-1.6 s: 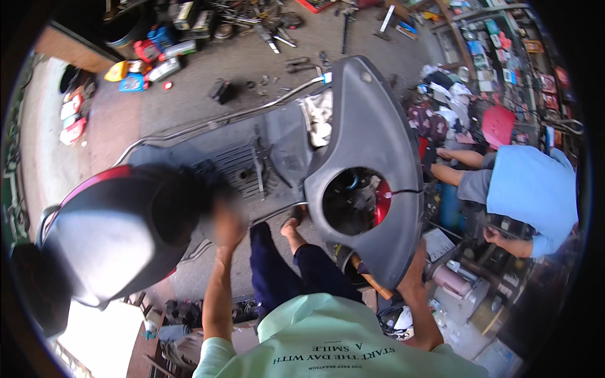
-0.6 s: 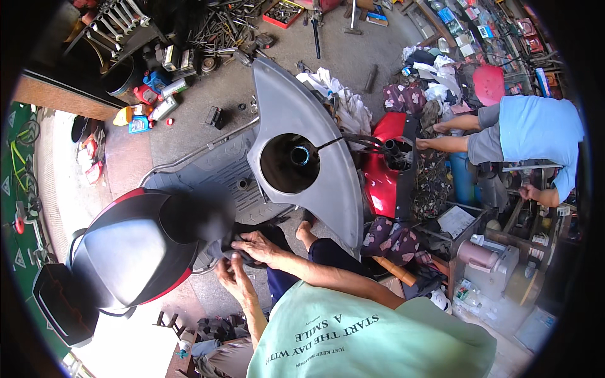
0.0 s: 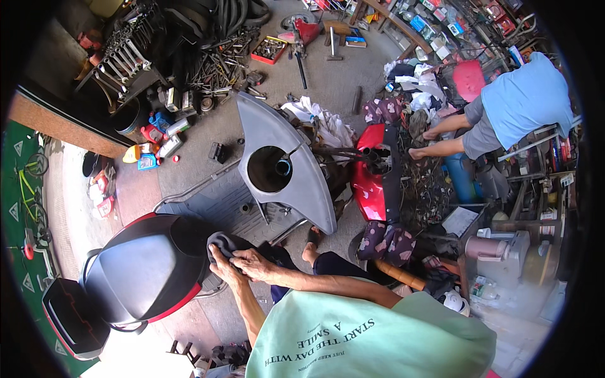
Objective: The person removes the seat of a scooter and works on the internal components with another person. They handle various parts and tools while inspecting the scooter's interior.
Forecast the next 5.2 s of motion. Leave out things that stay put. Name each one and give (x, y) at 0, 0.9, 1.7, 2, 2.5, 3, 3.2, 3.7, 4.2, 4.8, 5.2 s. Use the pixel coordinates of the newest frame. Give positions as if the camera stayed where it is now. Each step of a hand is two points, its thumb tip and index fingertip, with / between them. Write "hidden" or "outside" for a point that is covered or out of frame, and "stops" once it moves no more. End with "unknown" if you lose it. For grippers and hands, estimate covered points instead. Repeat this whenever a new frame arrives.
dark grey cloth: (224, 245) (222, 210) stops
left hand: (211, 246)/(223, 246) (170, 258)/(150, 260) unknown
right hand: (232, 262)/(236, 268) (314, 168)/(311, 160) (286, 173)/(278, 164) (285, 176)/(277, 167) (307, 169)/(299, 158) (342, 150)/(337, 162) (330, 152)/(325, 152) (336, 142)/(322, 149) (312, 145)/(316, 144) (327, 139)/(334, 140) (334, 142)/(334, 140)

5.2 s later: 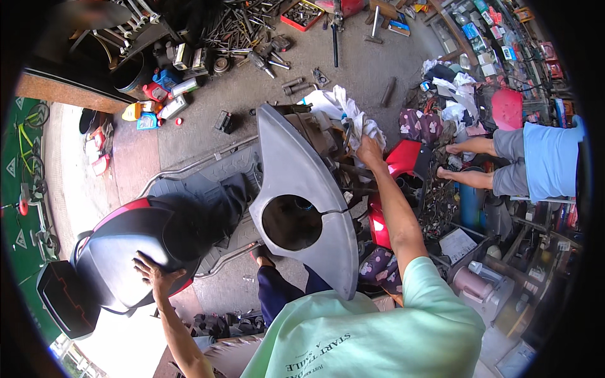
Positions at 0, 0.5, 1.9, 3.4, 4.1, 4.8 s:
right hand: (361, 146)/(361, 143) (351, 139)/(362, 146) (354, 182)/(360, 191) (324, 248)/(327, 245) (315, 216)/(308, 233) (325, 222)/(314, 215)

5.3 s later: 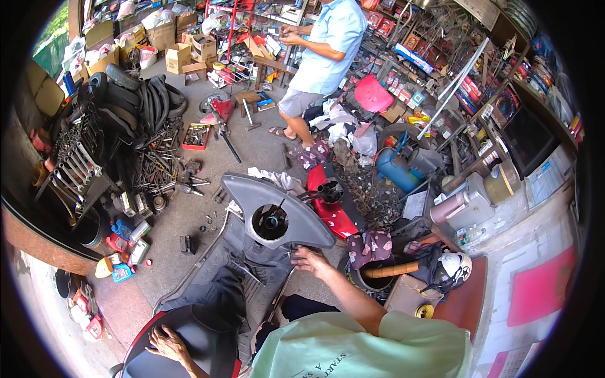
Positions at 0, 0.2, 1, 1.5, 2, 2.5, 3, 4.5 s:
right hand: (299, 247)/(296, 251) (323, 247)/(323, 246) (304, 202)/(309, 204) (290, 209)/(298, 213) (291, 210)/(300, 210) (292, 205)/(300, 212) (294, 203)/(306, 214) (292, 206)/(303, 215)

